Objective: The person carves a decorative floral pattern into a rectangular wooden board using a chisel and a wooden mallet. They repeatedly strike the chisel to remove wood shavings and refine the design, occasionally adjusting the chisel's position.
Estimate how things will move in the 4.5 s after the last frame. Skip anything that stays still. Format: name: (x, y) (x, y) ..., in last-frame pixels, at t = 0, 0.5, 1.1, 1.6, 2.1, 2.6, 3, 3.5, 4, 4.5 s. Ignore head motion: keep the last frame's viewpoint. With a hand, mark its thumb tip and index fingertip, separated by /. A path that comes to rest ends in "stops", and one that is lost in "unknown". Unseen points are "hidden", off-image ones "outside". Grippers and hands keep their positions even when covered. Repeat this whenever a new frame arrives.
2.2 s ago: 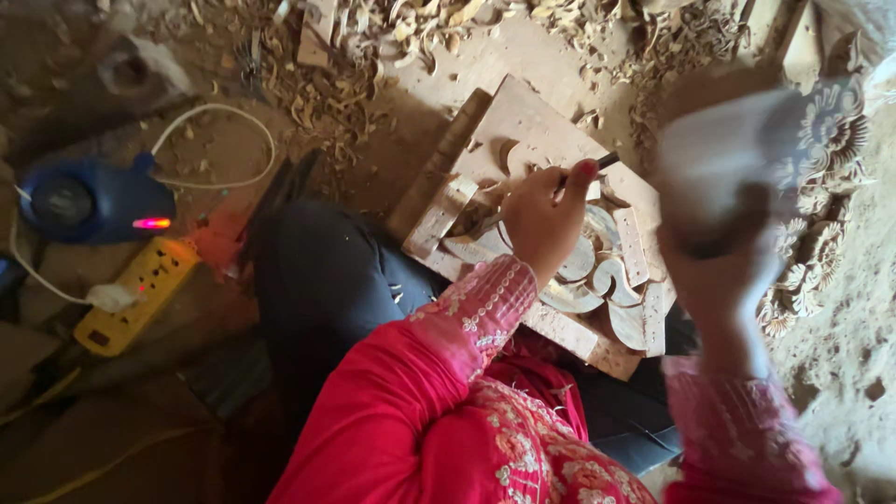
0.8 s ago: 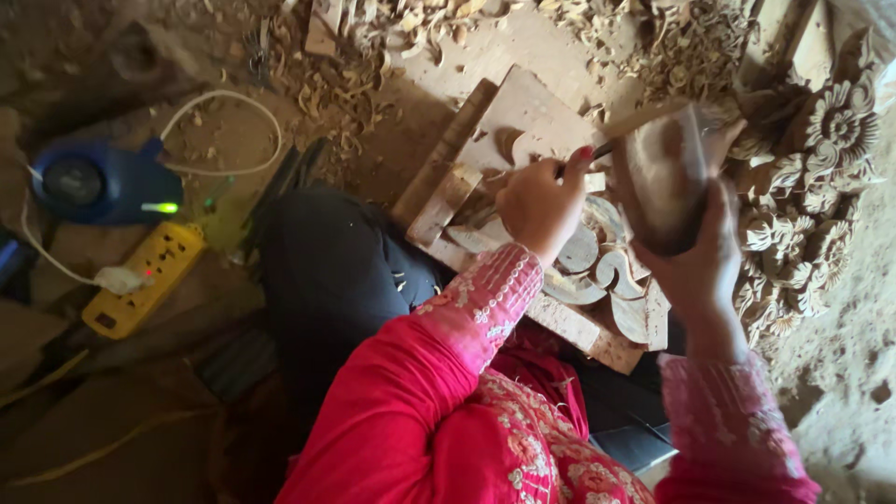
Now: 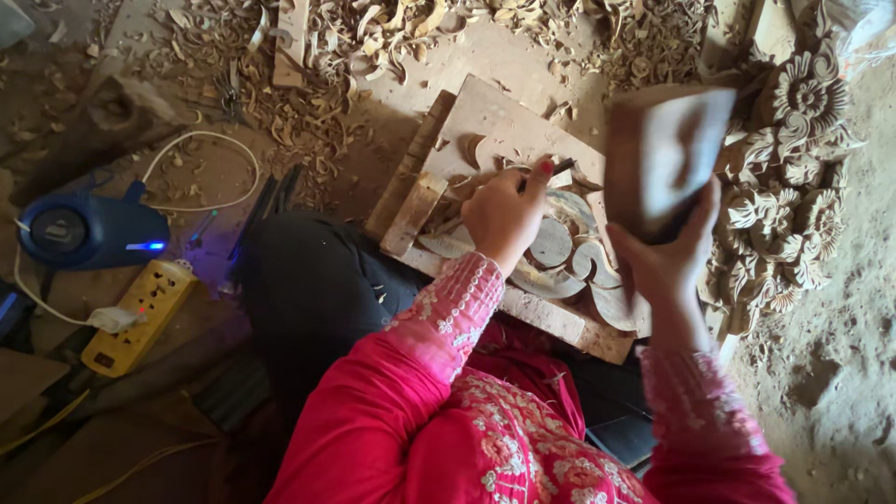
thin metal chisel: (529, 183) (520, 196) (414, 311) (432, 296) (431, 281) (432, 289) (411, 186) (469, 131) (383, 138) (414, 129)
tapered wooden mallet: (661, 171) (625, 216) (573, 285) (631, 285) stops
rectangular wooden board with floral carving: (515, 217) (515, 217) (515, 217) (571, 275) (588, 271) (580, 259) (583, 271) (605, 273) (590, 185) (609, 174)
left hand: (549, 163)/(533, 196) (550, 179)/(522, 206) (474, 357)/(450, 328) (466, 309)/(470, 278) (456, 290)/(478, 263) (478, 292)/(481, 276) (453, 172)/(429, 183) (525, 136)/(512, 97) (427, 129)/(396, 120) (451, 132)/(407, 126)
right hand: (608, 229)/(702, 171) (594, 270)/(670, 217) (553, 334)/(608, 264) (623, 351)/(672, 344) (629, 367)/(605, 338) (658, 317)/(639, 293) (611, 329)/(589, 315) (594, 305)/(611, 308) (653, 194)/(639, 185) (565, 253)/(541, 264)

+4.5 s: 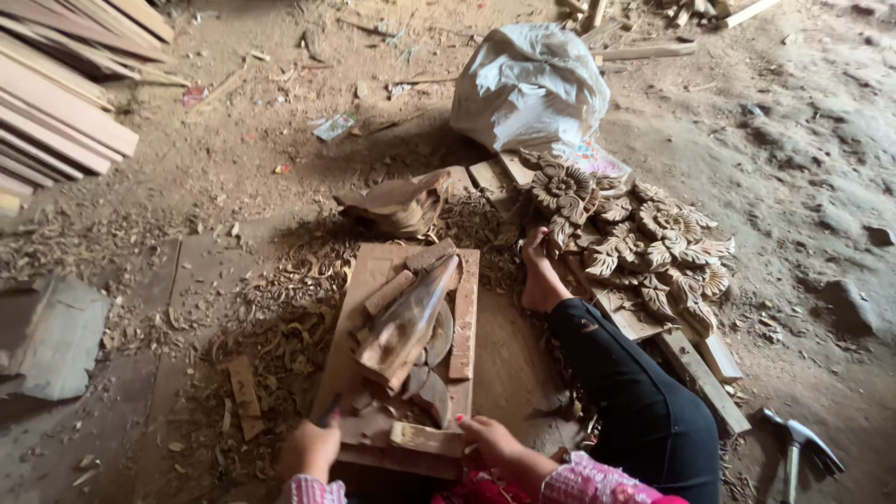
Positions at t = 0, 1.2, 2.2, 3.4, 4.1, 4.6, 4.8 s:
thin metal chisel: (316, 431) (348, 341) outside (567, 447) (568, 427) (567, 419) (571, 419)
tapered wooden mallet: (407, 325) (407, 325) (453, 339) (675, 450) (643, 465) (662, 452) (687, 459)
rectangular wooden board with floral carving: (402, 357) (443, 369) (411, 357) stops
left hand: (337, 412)/(316, 433) (374, 319)/(361, 314) outside (603, 487)/(580, 469) (607, 442)/(583, 443) (601, 436)/(582, 433) (598, 429)/(585, 428)
right hand: (461, 414)/(461, 435) (550, 380)/(559, 366) (476, 377)/(472, 324) outside/(750, 464) outside/(732, 460) outside/(729, 475) outside/(726, 480)

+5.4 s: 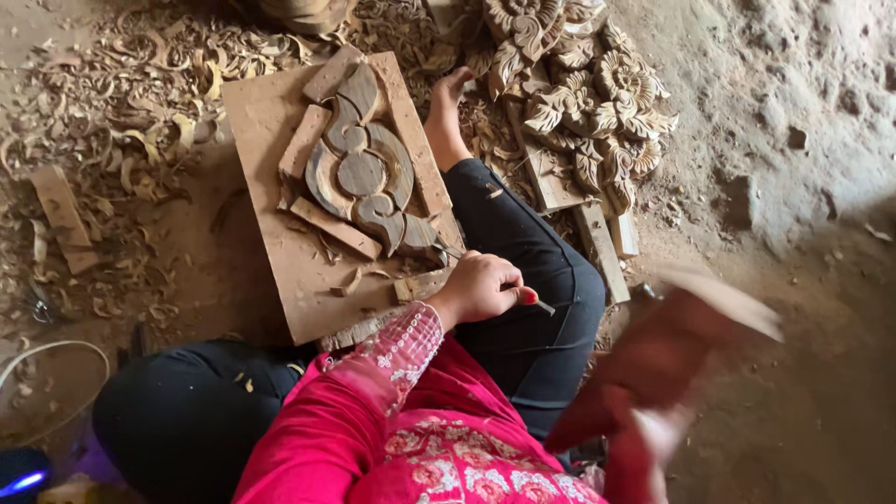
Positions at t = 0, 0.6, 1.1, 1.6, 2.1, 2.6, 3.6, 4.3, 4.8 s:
thin metal chisel: (496, 277) (488, 276) (484, 262) (487, 254) (482, 248) (476, 247) (500, 301) (506, 307) (493, 286)
tapered wooden mallet: (669, 357) (571, 330) (579, 326) (650, 319) (726, 312) (700, 283) (642, 334) (658, 379) (574, 341)
left hand: (529, 295)/(512, 293) (534, 286)/(512, 282) (532, 275)/(511, 274) (528, 260)/(507, 263) (526, 249)/(506, 254) (519, 237)/(500, 244) (541, 325)/(513, 320) (536, 328)/(521, 323) (539, 311)/(523, 305)
right hand: (608, 387)/(666, 344) (588, 372)/(650, 322) (579, 357)/(630, 308) (623, 345)/(626, 306) (634, 322)/(649, 279) (612, 312)/(655, 259) (624, 358)/(685, 299) (575, 397)/(639, 344) (572, 411)/(620, 347)

